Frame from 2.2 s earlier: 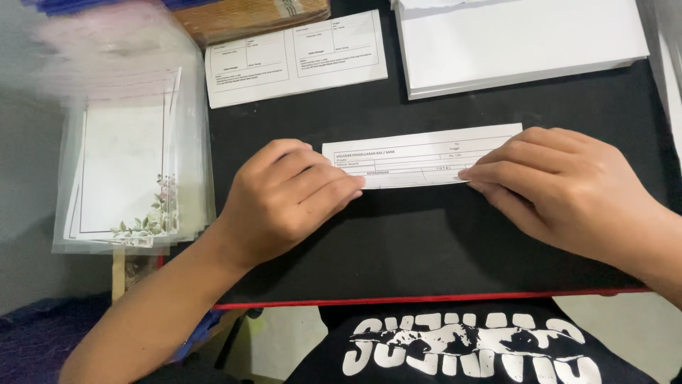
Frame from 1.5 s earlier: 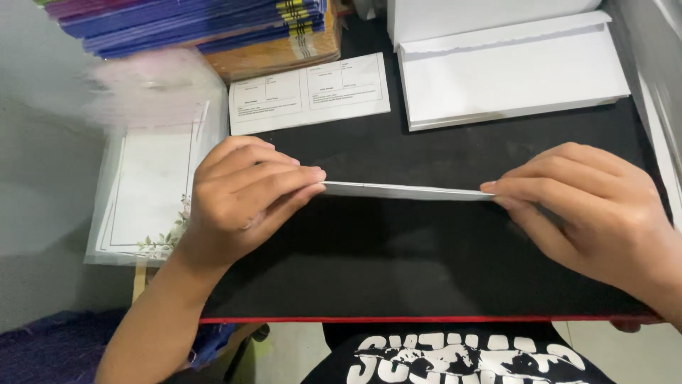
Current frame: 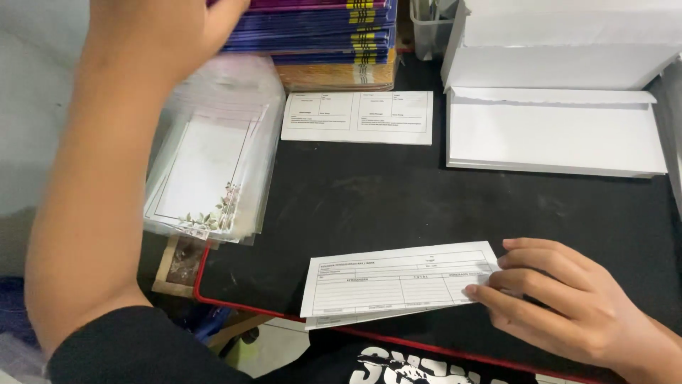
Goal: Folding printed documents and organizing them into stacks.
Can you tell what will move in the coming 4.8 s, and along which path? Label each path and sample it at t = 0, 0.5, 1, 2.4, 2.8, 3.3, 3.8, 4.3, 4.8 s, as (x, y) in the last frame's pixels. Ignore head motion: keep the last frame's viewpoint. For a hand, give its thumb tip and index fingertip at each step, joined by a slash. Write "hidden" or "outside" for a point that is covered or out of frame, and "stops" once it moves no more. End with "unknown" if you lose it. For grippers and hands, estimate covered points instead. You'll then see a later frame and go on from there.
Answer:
narrow folded voucher form: (400, 283) (401, 278) (414, 269) (356, 146) (364, 139) (366, 117) (366, 112) (376, 121) (332, 107)
right hand: (485, 301)/(477, 286) (483, 300)/(470, 279) (500, 278)/(491, 260) (488, 268)/(484, 228) (490, 272)/(481, 235) (482, 284)/(473, 246) (481, 284)/(471, 246) stops

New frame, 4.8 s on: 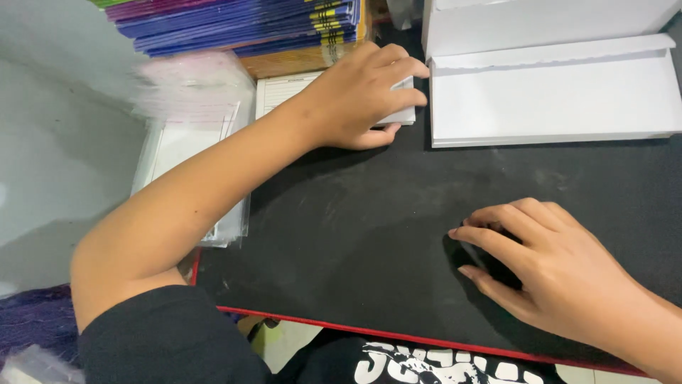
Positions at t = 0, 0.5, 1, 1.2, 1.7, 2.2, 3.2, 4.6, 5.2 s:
narrow folded voucher form: (304, 91) (329, 95) stops
printed form sheet with round logo: hidden outside outside outside outside outside (426, 248) (419, 233) (417, 230)
left hand: (399, 126)/(419, 100) outside outside outside outside (659, 167)/outside (339, 273)/(350, 245) (337, 288)/(303, 298) (387, 302)/(405, 223)
right hand: (465, 270)/(455, 233) (457, 271)/(451, 241) (463, 273)/(460, 241) (461, 273)/(454, 239) (462, 273)/(458, 241) (467, 272)/(458, 237) (534, 286)/(485, 251) (521, 285)/(513, 266) (525, 286)/(507, 268)

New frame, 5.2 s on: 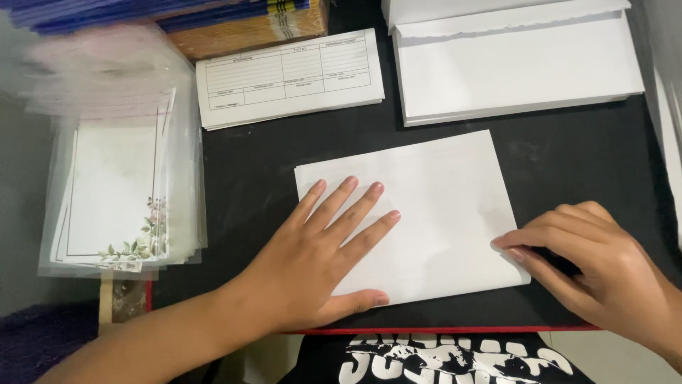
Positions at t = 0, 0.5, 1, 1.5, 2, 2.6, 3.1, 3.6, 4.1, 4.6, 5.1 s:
left hand: (387, 299)/(396, 214) (384, 299)/(391, 217) (382, 299)/(389, 217) (383, 294)/(389, 216) (385, 295)/(388, 214) (385, 294)/(388, 213) (384, 292)/(389, 213) (379, 293)/(389, 217) (382, 301)/(402, 227) (427, 298)/(437, 291) (434, 297)/(439, 293)
right hand: (515, 259)/(496, 244) (513, 258)/(497, 242) (513, 258)/(497, 244) (507, 253)/(487, 233) (453, 232)/(452, 178) (454, 230)/(454, 177) (455, 229)/(455, 174) (423, 333)/(395, 251) (481, 338)/(463, 249) (484, 336)/(464, 250) (503, 334)/(468, 289)

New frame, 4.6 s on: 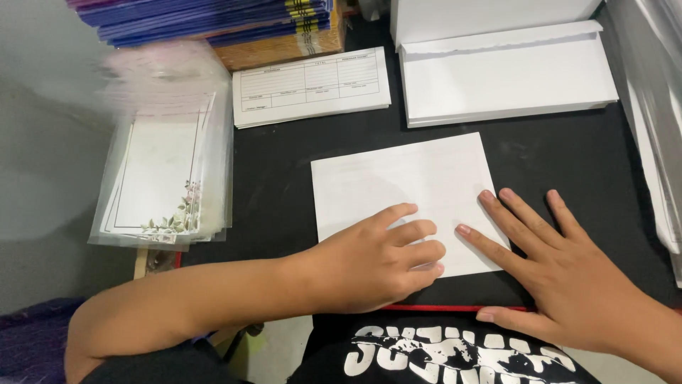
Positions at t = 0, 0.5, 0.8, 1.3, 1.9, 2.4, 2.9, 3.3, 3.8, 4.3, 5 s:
left hand: (425, 272)/(435, 267) (431, 270)/(436, 267) (429, 273)/(425, 268) (430, 274)/(456, 269) (369, 308)/(378, 286) (332, 317)/(336, 291) (328, 315)/(330, 292) (329, 304)/(331, 289) (340, 294)/(321, 292) (387, 229)/(382, 152) (389, 227)/(385, 148)
right hand: (480, 315)/(459, 228) (499, 313)/(464, 266) (523, 305)/(495, 266) (528, 295)/(498, 265) (529, 292)/(497, 263) (531, 288)/(501, 262) (529, 296)/(512, 262) (527, 298)/(520, 263) (527, 293)/(517, 262) (529, 290)/(525, 246) (526, 285)/(522, 248)

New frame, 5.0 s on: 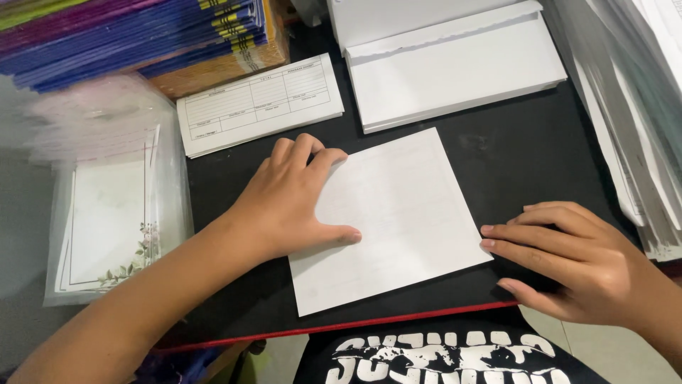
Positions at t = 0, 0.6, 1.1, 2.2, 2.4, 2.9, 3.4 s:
printed form sheet with round logo: (373, 219) (349, 231) (361, 233) (366, 219) (366, 217) (367, 212) (376, 203)
left hand: (357, 241)/(343, 159) (329, 202)/(335, 172) (315, 232)/(330, 239) (352, 289)/(351, 214) (350, 284)/(349, 209) (347, 284)/(349, 203) (348, 282)/(353, 203)
right hand: (498, 282)/(488, 246) (501, 266)/(496, 204) (430, 230)/(412, 217) (407, 304)/(363, 265) (424, 290)/(365, 262) (440, 263)/(389, 223) (462, 234)/(405, 211)

